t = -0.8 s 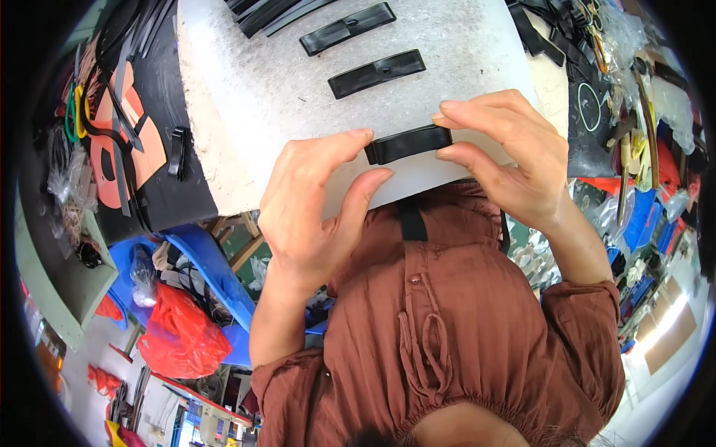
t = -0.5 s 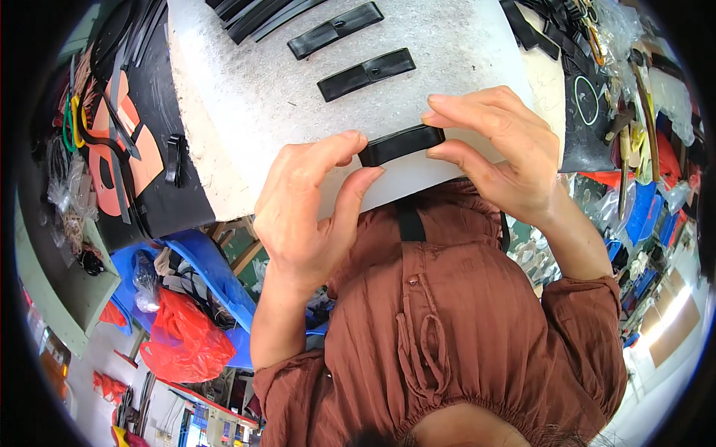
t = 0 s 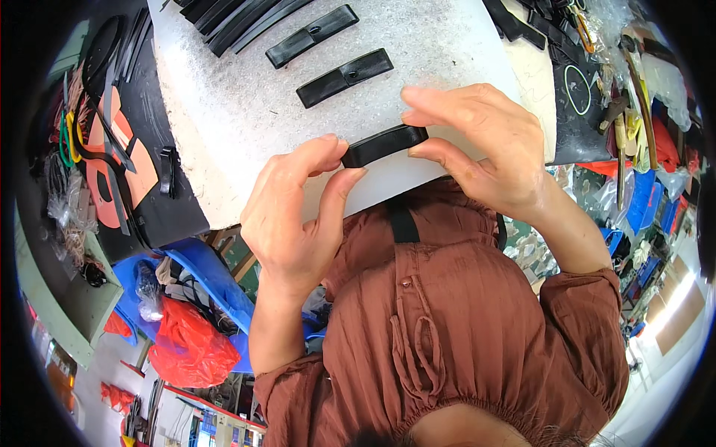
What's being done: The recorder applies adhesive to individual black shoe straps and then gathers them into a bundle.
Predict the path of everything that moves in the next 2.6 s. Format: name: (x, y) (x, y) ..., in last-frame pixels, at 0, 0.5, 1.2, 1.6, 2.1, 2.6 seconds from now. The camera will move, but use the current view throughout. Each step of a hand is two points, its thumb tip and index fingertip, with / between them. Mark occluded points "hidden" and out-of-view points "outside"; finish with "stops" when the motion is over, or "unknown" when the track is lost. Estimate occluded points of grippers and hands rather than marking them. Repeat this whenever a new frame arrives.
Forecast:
black folded shoe strap: (385, 145) (383, 142) (371, 140) (392, 133) (155, 168) (149, 160)
black folded shoe strap: (345, 77) (345, 77) (345, 77) (345, 77) (345, 77) (354, 90)
left hand: (348, 167)/(330, 136) (343, 187)/(374, 142) (380, 197)/(386, 153) (352, 178)/(371, 149) (153, 185)/(142, 176) (323, 126)/(306, 99)
right hand: (421, 145)/(398, 100) (437, 168)/(408, 136) (436, 181)/(412, 148) (491, 81)/(484, 59) (488, 106)/(484, 81) (479, 100)/(481, 73)

